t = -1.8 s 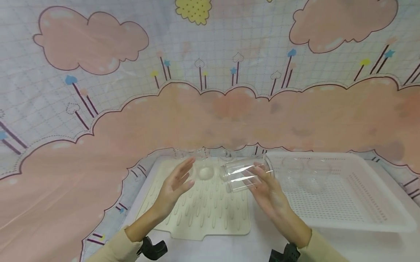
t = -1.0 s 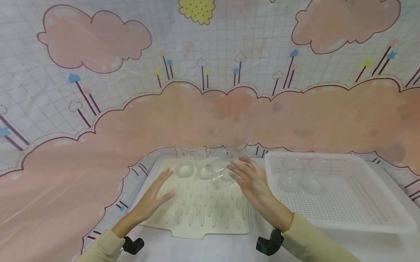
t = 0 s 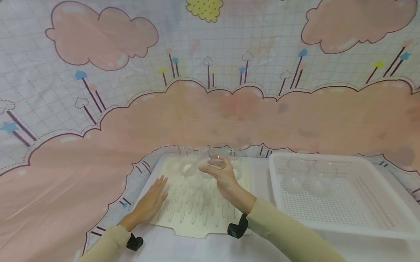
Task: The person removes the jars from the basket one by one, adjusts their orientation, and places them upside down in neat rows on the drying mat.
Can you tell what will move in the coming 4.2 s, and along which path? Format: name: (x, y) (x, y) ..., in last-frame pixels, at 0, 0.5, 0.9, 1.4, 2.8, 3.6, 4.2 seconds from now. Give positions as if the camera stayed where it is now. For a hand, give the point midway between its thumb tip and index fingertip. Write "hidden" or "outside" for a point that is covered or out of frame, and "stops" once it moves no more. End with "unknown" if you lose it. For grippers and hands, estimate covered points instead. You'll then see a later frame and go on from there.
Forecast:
clear plastic jar: (204, 170) (194, 174) (187, 181) (182, 184) (178, 185) stops
right hand: (202, 161) (189, 166) (181, 171) (175, 176) (172, 170) (195, 153) (224, 141)

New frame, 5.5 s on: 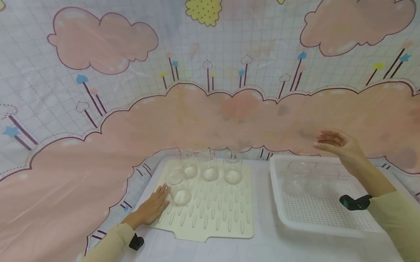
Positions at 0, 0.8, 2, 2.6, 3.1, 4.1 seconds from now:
clear plastic jar: (325, 181) (325, 181) (324, 181) (326, 181) (334, 177) (345, 154)
right hand: (314, 139) (327, 161) (314, 179) (318, 176) (325, 170) (332, 153)

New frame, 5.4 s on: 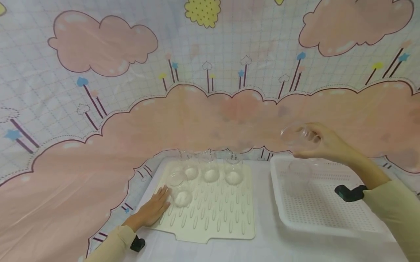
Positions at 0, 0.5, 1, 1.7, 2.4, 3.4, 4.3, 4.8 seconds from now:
clear plastic jar: (303, 141) (287, 144) (273, 147) (259, 155) (253, 164) (256, 176) (257, 170) (254, 170)
left hand: (166, 195) (165, 194) (163, 191) (165, 156) (207, 157) (239, 175) (235, 168) (232, 166)
right hand: (291, 142) (278, 144) (264, 148) (251, 156) (243, 167) (244, 180) (260, 173) (259, 168)

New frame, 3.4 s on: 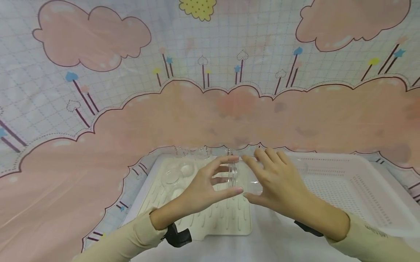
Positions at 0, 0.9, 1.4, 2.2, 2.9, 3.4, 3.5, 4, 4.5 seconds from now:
clear plastic jar: (253, 174) (254, 168) (251, 168) (243, 163) (233, 158) (221, 159) (219, 159) (215, 162) (213, 165)
left hand: (236, 173) (231, 166) (228, 164) (212, 155) (175, 152) (154, 162) (151, 164) (147, 176) (153, 188)
right hand: (240, 177) (256, 170) (256, 166) (247, 156) (238, 148) (228, 147) (226, 148) (219, 153) (211, 160)

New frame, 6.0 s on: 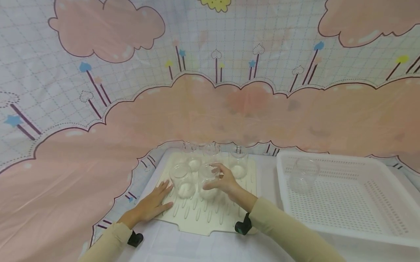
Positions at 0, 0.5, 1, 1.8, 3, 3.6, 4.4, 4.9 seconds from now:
right hand: (202, 175) (201, 176) (204, 171) (239, 146) (296, 143) (310, 153) (304, 172) (298, 173)

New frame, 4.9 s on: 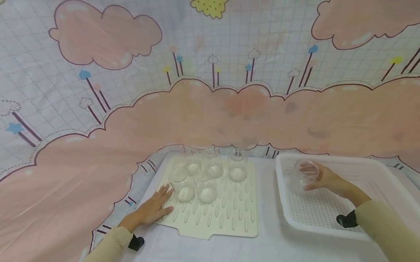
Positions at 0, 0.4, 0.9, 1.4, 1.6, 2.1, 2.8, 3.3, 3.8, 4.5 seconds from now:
clear plastic jar: (304, 178) (304, 177) (311, 176) (321, 174) (325, 173) (332, 172) (327, 169) (317, 168) (302, 171) (281, 186)
right hand: (298, 176) (297, 176) (303, 173) (314, 170) (318, 168) (322, 164) (319, 163) (312, 165) (296, 168) (271, 188)

